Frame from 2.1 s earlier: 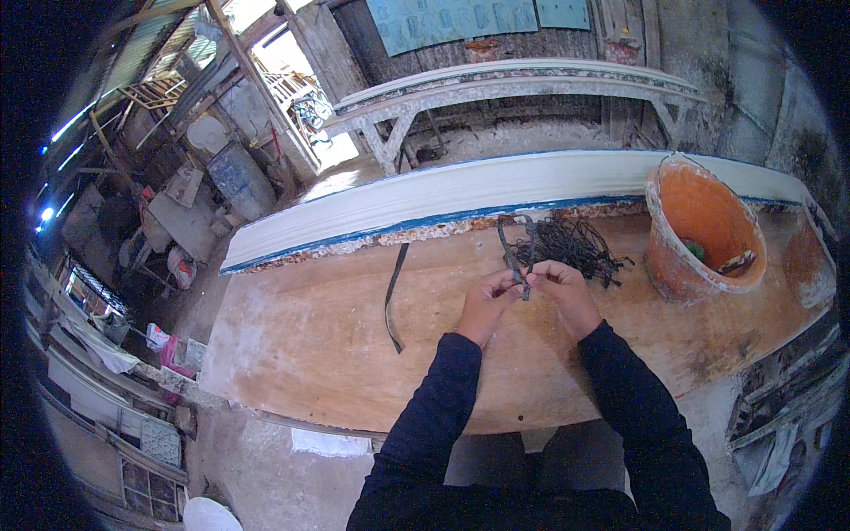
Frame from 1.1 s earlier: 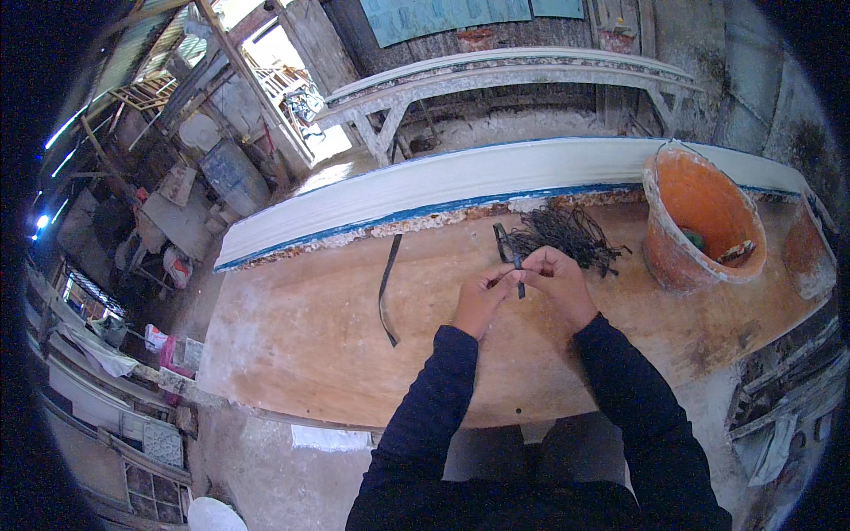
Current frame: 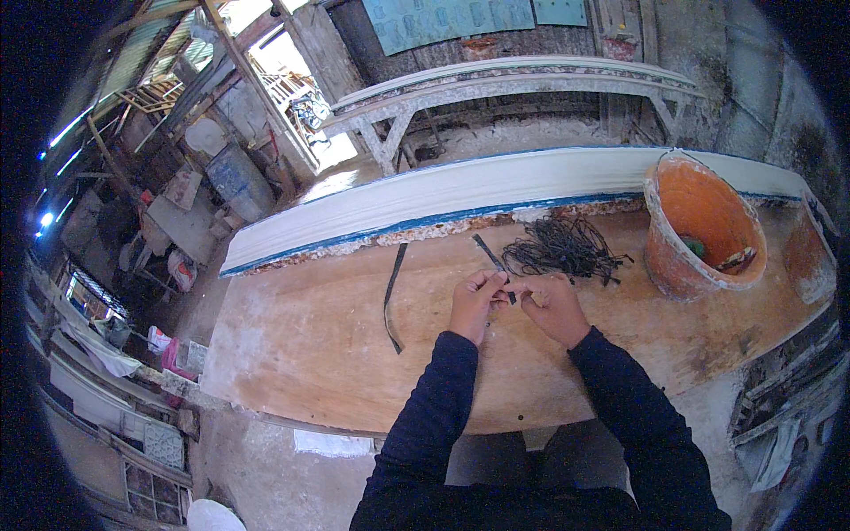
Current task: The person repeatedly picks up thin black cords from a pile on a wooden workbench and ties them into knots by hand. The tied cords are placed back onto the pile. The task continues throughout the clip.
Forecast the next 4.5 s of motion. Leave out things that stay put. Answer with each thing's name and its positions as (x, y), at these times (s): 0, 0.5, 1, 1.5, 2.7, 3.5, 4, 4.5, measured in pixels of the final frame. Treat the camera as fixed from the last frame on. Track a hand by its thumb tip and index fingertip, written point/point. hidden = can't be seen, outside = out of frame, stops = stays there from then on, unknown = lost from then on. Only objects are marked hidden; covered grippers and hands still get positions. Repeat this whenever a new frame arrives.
flat black cord: (494, 260) (491, 259) (491, 257) (483, 255) (499, 257) (508, 258) (509, 278) (509, 276)
left hand: (502, 275)/(505, 281) (503, 275)/(505, 280) (506, 275)/(507, 282) (499, 272)/(496, 284) (506, 279)/(506, 277) (504, 276)/(500, 270) (498, 279)/(494, 267) (507, 279)/(496, 264)
right hand: (520, 297)/(511, 288) (520, 286)/(521, 283) (528, 279)/(525, 275) (521, 283)/(523, 286) (524, 271)/(524, 274) (518, 279)/(522, 276) (514, 289)/(513, 282) (522, 280)/(521, 276)

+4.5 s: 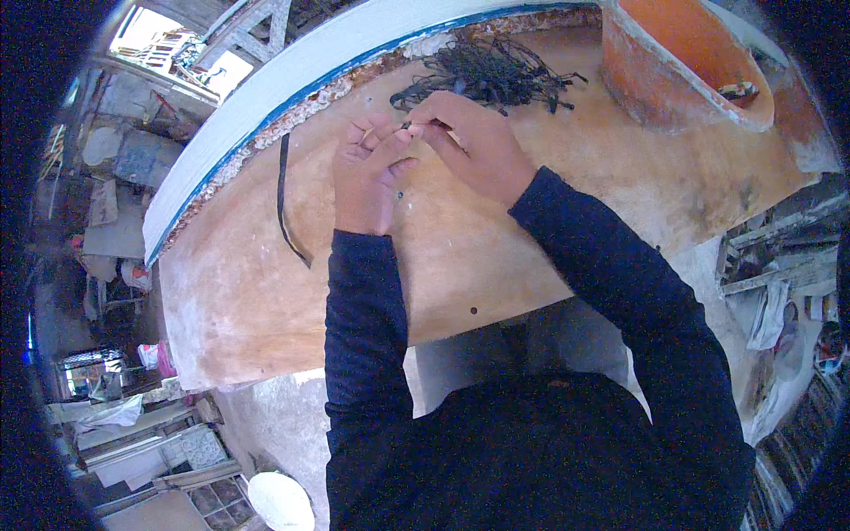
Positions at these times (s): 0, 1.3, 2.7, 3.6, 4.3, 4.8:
flat black cord: (406, 126) (423, 131) (424, 129) (426, 127) (422, 127) (415, 127)
left hand: (403, 130)/(385, 116) (421, 139)/(413, 125) (423, 142)/(407, 111) (426, 139)/(383, 105) (415, 131)/(416, 128) (405, 128)/(405, 125)
right hand: (425, 126)/(423, 121) (422, 119)/(428, 123) (436, 134)/(436, 122) (431, 138)/(444, 130) (426, 133)/(424, 136) (422, 129)/(416, 128)

